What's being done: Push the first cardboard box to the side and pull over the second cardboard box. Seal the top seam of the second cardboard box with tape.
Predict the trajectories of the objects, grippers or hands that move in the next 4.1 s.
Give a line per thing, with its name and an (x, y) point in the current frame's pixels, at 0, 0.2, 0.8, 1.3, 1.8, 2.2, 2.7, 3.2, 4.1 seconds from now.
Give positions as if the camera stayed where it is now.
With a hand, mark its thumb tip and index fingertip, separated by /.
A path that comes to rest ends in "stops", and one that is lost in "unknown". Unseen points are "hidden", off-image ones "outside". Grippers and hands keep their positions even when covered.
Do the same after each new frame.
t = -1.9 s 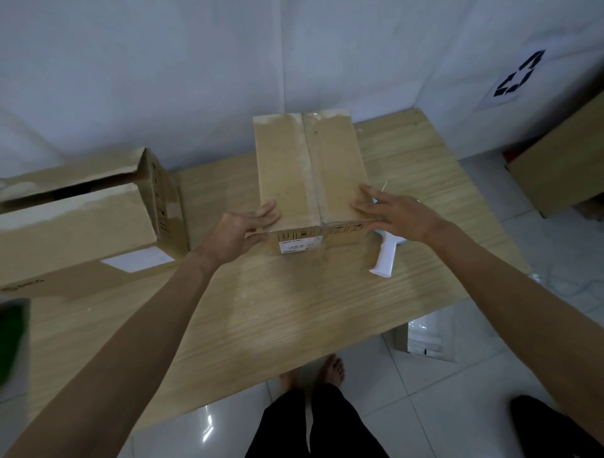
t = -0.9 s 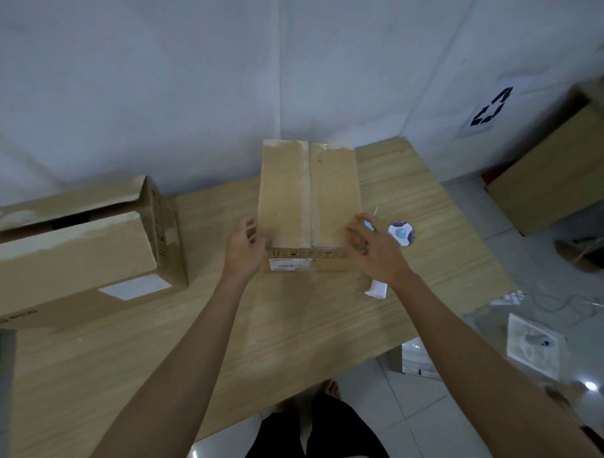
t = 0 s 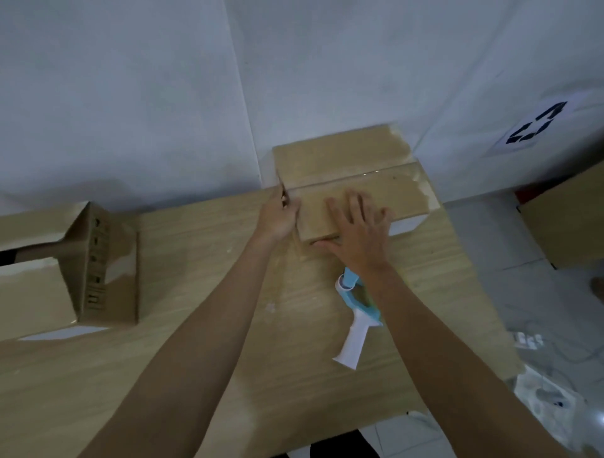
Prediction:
cardboard box with torn patches: (59, 272) (59, 272) (40, 282) (106, 269) (207, 310) (217, 329) (218, 353) stops
blue and white tape dispenser: (363, 310) (363, 310) (363, 310) (363, 310) (363, 310) (371, 308) (383, 308) (353, 255) (129, 280)
left hand: (299, 198)/(293, 187) (285, 194)/(277, 188) outside (10, 272)/outside (152, 328)/(111, 320) (259, 335)/(236, 302) (275, 336)/(247, 300) (228, 308)/(232, 303) (33, 320)/(86, 323)
right hand: (313, 243)/(333, 203) (318, 240)/(335, 202) (10, 268)/(44, 212) (111, 265)/(106, 243) (258, 310)/(246, 287) (368, 325)/(379, 330) (360, 342)/(364, 342) (341, 310)/(336, 328) (128, 330)/(164, 336)

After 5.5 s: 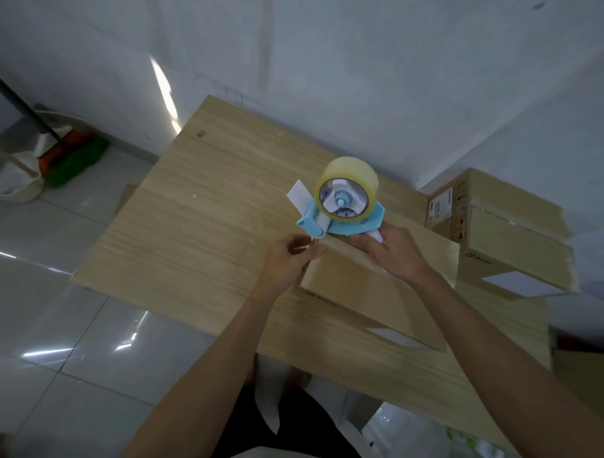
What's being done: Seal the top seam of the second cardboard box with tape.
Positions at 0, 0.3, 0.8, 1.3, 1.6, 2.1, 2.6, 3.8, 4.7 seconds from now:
cardboard box with torn patches: (379, 288) (380, 287) (386, 293) (391, 296) (390, 296) (388, 297) (393, 291) (384, 289) (384, 289)
blue and white tape dispenser: (341, 206) (324, 208) (327, 213) (374, 233) (378, 237) (397, 211) (397, 194) (387, 193) (381, 211)
left hand: (324, 248)/(313, 241) (324, 255)/(322, 261) (325, 254)/(324, 270) (320, 253)/(319, 270) (324, 254)/(321, 271) (328, 256)/(313, 240) (338, 257)/(336, 234) (324, 217)/(320, 202) (287, 220)/(295, 214)
right hand: (354, 234)/(362, 243) (346, 234)/(354, 229) (350, 235)/(362, 231) (392, 255)/(399, 251) (394, 257)/(404, 248) (399, 230)/(405, 243) (396, 218)/(402, 236) (368, 250)/(383, 244) (386, 247)/(384, 248)

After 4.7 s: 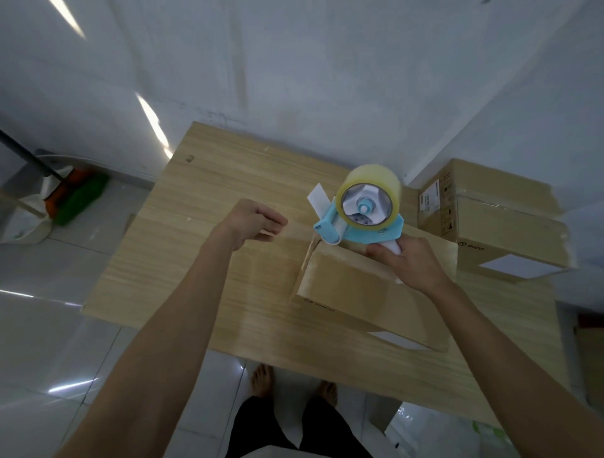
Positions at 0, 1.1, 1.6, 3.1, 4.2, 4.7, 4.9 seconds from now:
cardboard box with torn patches: (376, 288) (383, 293) (398, 294) (394, 277) (383, 267) (376, 275) (368, 284)
blue and white tape dispenser: (361, 213) (354, 226) (360, 231) (486, 303) (461, 311) (508, 286) (530, 271)
left hand: (276, 233)/(283, 226) (322, 263)/(314, 243) (359, 273)/(316, 244) (442, 284)/(406, 254) (442, 280)/(398, 246) (444, 284)/(395, 251) (428, 286)/(399, 264)
right hand: (372, 247)/(371, 248) (367, 252)/(368, 244) (380, 260)/(383, 252) (503, 334)/(490, 320) (484, 334)/(483, 317) (521, 316)/(512, 309) (530, 303)/(534, 315)

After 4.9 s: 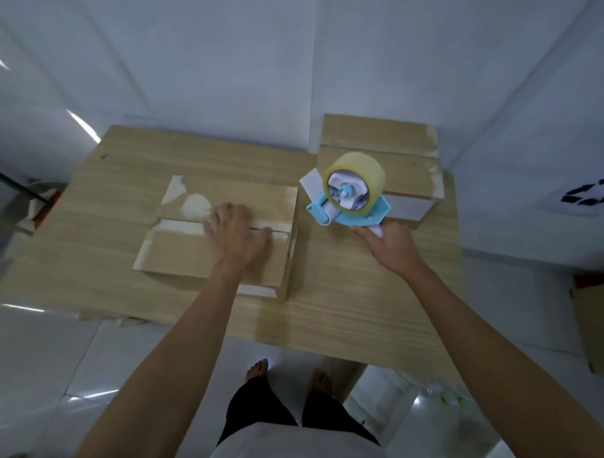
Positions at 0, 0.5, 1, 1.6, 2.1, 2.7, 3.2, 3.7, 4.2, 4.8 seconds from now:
blue and white tape dispenser: (349, 196) (308, 146) (299, 165) (322, 193) (329, 193) (327, 210) (311, 216) (309, 219) (297, 218) (291, 277)
left hand: (266, 226)/(243, 211) (273, 164)/(288, 176) (265, 181)/(270, 183) (279, 188)/(283, 192) (292, 185)/(299, 190) (293, 175)/(289, 170) (295, 184)/(291, 180) (293, 180)/(291, 191) (289, 188)/(285, 200) (287, 185)/(288, 193)
right hand: (354, 227)/(363, 240) (310, 179)/(309, 209) (287, 194)/(292, 227) (308, 222)/(307, 247) (315, 222)/(311, 241) (306, 241)/(306, 248) (284, 238)/(292, 259) (288, 242)/(298, 263) (272, 237)/(294, 265) (262, 302)/(282, 333)

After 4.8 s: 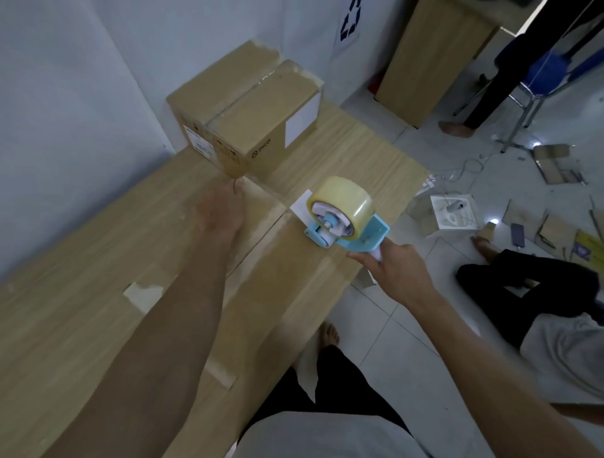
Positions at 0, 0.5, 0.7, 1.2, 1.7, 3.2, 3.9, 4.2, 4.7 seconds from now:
cardboard box with torn patches: (231, 276) (226, 274) (226, 271) (228, 275) (231, 276) (230, 265) (177, 267) (172, 253) (175, 258)
blue and white tape dispenser: (340, 220) (360, 244) (361, 244) (370, 251) (371, 264) (343, 165) (249, 124) (222, 147) (233, 160)
left hand: (236, 175)/(234, 186) (243, 192)/(238, 187) (293, 241)/(281, 218) (299, 236)/(280, 212) (301, 235)/(281, 211) (260, 219)/(234, 205) (239, 218)/(203, 211) (242, 234)/(210, 210) (270, 229)/(221, 220)
right hand: (353, 252)/(377, 254) (377, 276)/(392, 272) (369, 276)/(383, 272) (383, 287)/(383, 277) (380, 298)/(389, 292) (341, 201)/(354, 234) (255, 157)/(253, 167) (239, 172)/(238, 179) (252, 195)/(252, 198)

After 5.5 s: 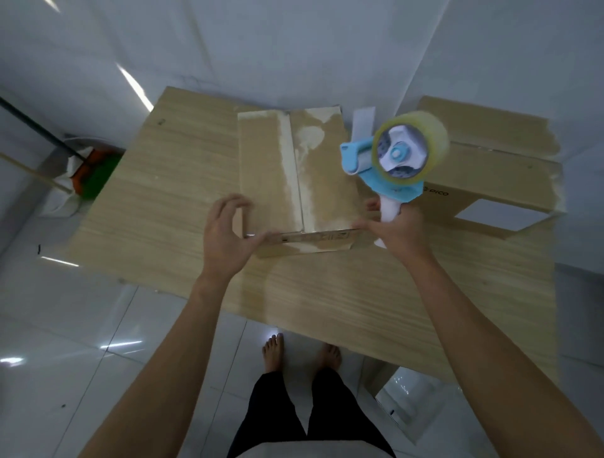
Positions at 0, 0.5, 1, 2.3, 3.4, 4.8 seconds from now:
cardboard box with torn patches: (298, 179) (285, 186) (278, 186) (284, 203) (275, 257) (275, 257)
blue and white tape dispenser: (394, 165) (315, 151) (319, 149) (335, 135) (281, 160) (265, 170)
left hand: (276, 231)/(253, 202) (262, 244)/(247, 200) (248, 243)/(241, 223) (299, 271)/(283, 235) (227, 191)/(227, 180) (220, 201)/(210, 192)
right hand: (354, 222)/(367, 210) (294, 212)/(307, 209) (296, 208)/(309, 206) (325, 167)/(325, 198) (287, 194)/(308, 219) (273, 206)/(293, 227)

